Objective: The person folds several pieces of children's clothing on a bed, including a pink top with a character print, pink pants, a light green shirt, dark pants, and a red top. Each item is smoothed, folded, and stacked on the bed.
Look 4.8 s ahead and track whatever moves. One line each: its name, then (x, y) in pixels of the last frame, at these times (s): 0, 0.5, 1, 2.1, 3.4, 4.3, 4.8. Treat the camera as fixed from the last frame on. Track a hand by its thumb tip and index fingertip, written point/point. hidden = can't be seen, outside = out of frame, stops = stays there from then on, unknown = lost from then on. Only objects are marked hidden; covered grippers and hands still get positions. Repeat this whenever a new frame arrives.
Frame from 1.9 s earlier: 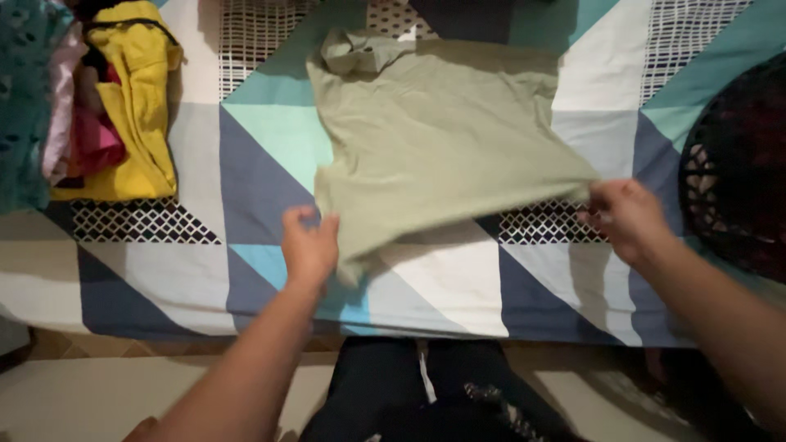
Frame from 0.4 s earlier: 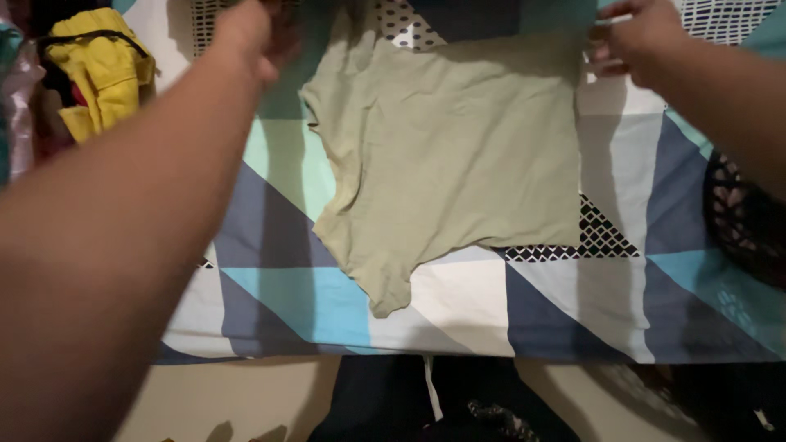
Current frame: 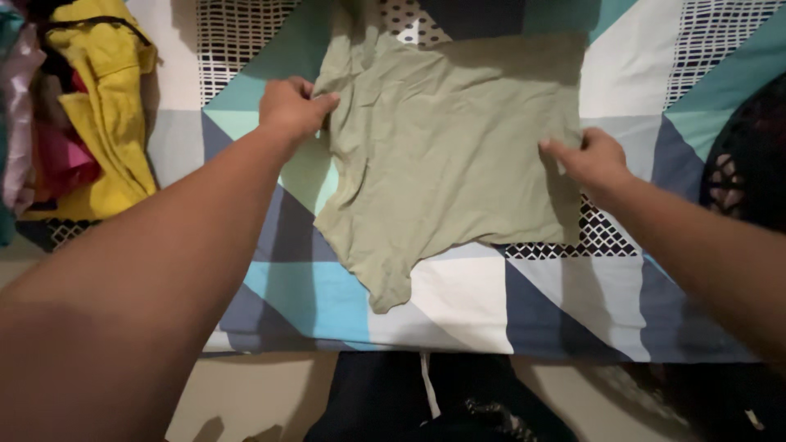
light green shirt: (445, 150) (439, 144) (439, 145) (443, 118) (442, 153) (436, 153) (441, 181)
left hand: (332, 98)/(313, 99) (328, 186)/(324, 174) (349, 271)/(367, 245) (352, 184)/(339, 180) (312, 171)/(294, 150) (323, 80)/(287, 52) (333, 196)/(326, 180)
right hand: (546, 147)/(564, 148) (560, 208)/(590, 179) (574, 248)/(577, 200) (576, 151)/(584, 140) (574, 112)/(592, 52) (546, 94)/(535, 51) (573, 158)/(567, 153)

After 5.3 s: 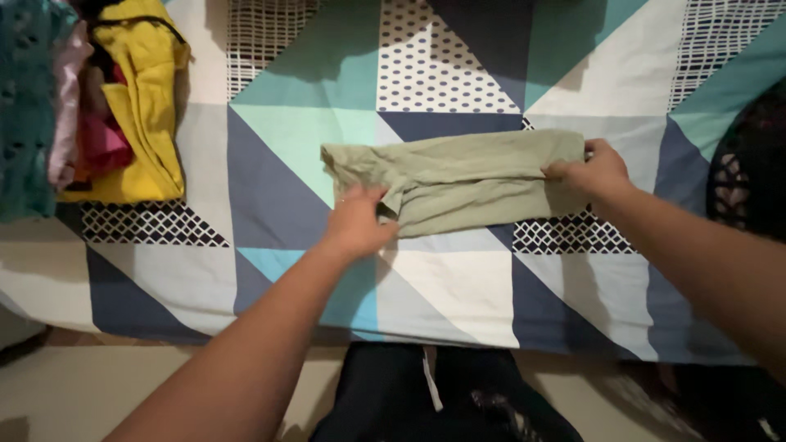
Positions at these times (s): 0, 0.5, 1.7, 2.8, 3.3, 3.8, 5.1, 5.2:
light green shirt: (454, 182) (402, 206) (357, 206) outside stops
black plastic laundry basket: (752, 172) (752, 172) (752, 172) (752, 172) (752, 172) (752, 172) outside outside
left hand: (394, 225)/(385, 186) (338, 168)/(365, 181) (348, 198)/(375, 193) outside outside outside outside outside
right hand: (548, 171)/(577, 153) (429, 193)/(443, 152) (373, 216)/(372, 201) outside outside outside (779, 142)/(769, 143) (784, 130)/(769, 130)

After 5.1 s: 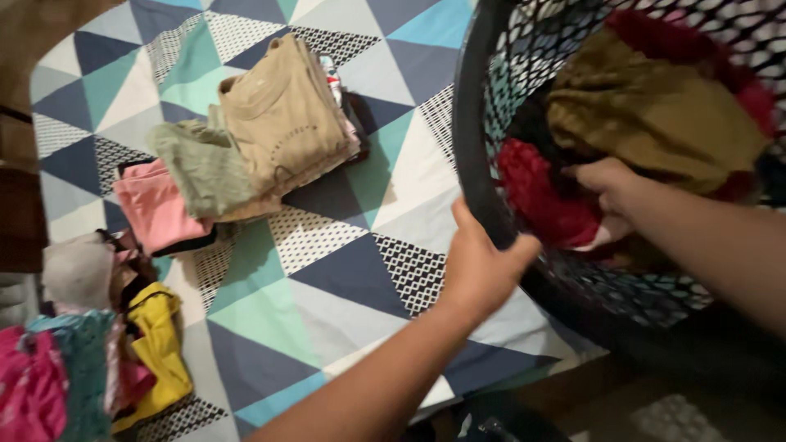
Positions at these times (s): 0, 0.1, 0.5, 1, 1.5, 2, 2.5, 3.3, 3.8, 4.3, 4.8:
dark navy shorts: (536, 125) (533, 121) (554, 136) (671, 128) (436, 254) (327, 344) (248, 335) (261, 374) (273, 420) (266, 342) (204, 361)
black plastic laundry basket: (639, 172) (631, 170) (625, 171) (636, 231) (427, 384) stops
left hand: (530, 238)/(477, 199) (536, 246)/(481, 200) (531, 230)/(477, 193) (522, 184)/(460, 140) (361, 235)/(398, 240) (302, 288)/(332, 272) (237, 359)/(218, 300) (146, 381)/(192, 341) (161, 309)/(222, 313) (199, 367)/(283, 343) outside/(17, 381)
right hand: (560, 168)/(559, 170) (555, 160)/(554, 163) (585, 131)/(581, 140) (659, 94)/(588, 85) (379, 382)/(370, 367) (312, 284)/(310, 277) (230, 291)/(218, 294) (291, 257)/(274, 261) (301, 372)/(293, 366) (281, 297)/(250, 288) (358, 258)/(309, 218)

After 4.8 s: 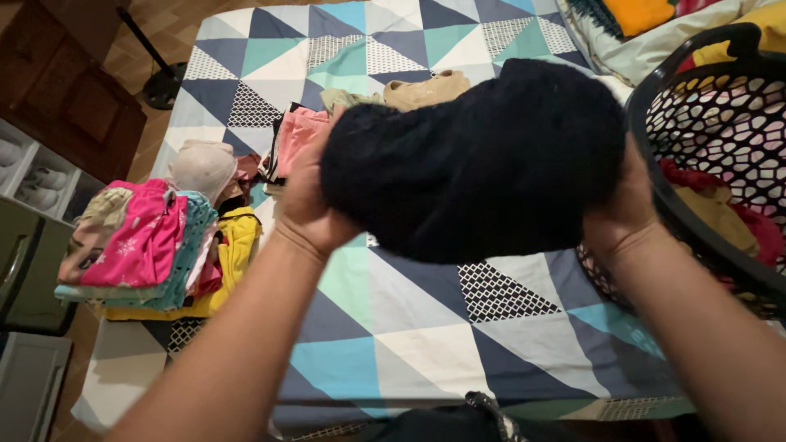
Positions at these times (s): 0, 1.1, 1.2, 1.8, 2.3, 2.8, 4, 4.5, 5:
dark navy shorts: (473, 166) (473, 204) (468, 217) (453, 210) (456, 228) (418, 254) (435, 284) (435, 278) (429, 276)
left hand: (346, 115)/(392, 115) (370, 213)/(345, 180) (372, 209)/(346, 184) (380, 161)/(373, 171) (367, 277)/(361, 281) (345, 316)/(340, 327) (367, 328)/(368, 336) (381, 241)/(371, 251) (360, 229)/(362, 232)
right hand: (618, 128)/(558, 115) (610, 81)/(598, 59) (605, 83)/(611, 73) (587, 144)/(588, 134) (445, 126)/(448, 109) (467, 312)/(481, 305) (522, 312)/(524, 326) (460, 233)/(478, 224) (482, 239)/(490, 247)

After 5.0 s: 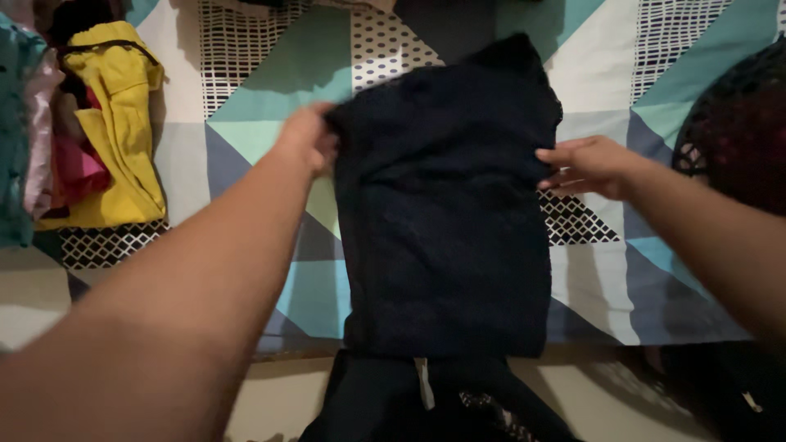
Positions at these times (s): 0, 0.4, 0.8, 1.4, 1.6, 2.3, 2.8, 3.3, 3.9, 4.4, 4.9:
dark navy shorts: (445, 206) (442, 200) (433, 180) (424, 162) (430, 196) (449, 251) (484, 171) (413, 171) (448, 158) (448, 164) (498, 169)
left hand: (329, 101)/(335, 109) (310, 94)/(317, 106) (303, 72)/(294, 63) (303, 68)/(302, 51) (306, 139)/(315, 137) (381, 236)/(351, 222) (370, 178)/(375, 159) (319, 205)/(298, 176) (421, 172)/(419, 135) (418, 165)/(420, 162) (438, 169)/(458, 122)
right hand: (541, 156)/(544, 162) (518, 87)/(537, 85) (514, 36)/(521, 30) (546, 5)/outside (613, 124)/(570, 108) (522, 239)/(536, 249) (617, 149)/(595, 139) (498, 156)/(500, 136) (481, 139)/(484, 114) (470, 164)/(474, 155) (535, 137)/(503, 118)

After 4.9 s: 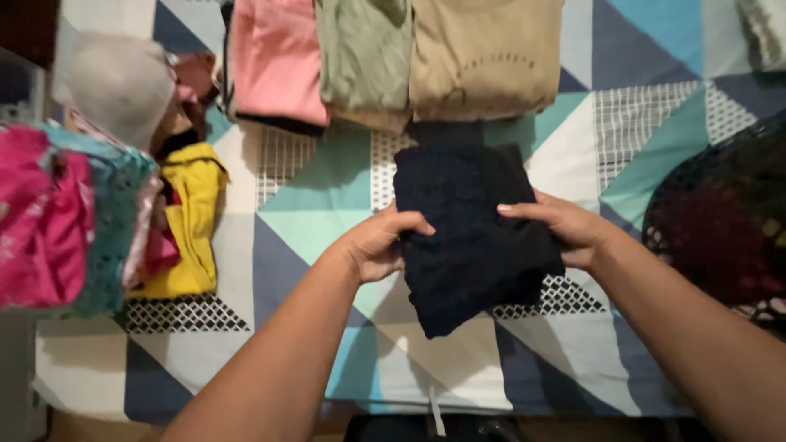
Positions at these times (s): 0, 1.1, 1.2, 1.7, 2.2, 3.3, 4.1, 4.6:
dark navy shorts: (473, 231) (535, 5) stops
black plastic laundry basket: (722, 221) (722, 221) (722, 221) (722, 221) outside outside outside outside
left hand: (429, 231)/(445, 198) (507, 96)/(485, 66) (524, 107)/(505, 76) (669, 191)/(641, 144) outside outside outside outside
right hand: (502, 208)/(482, 194) (613, 19)/outside (630, 24)/outside outside outside outside outside outside

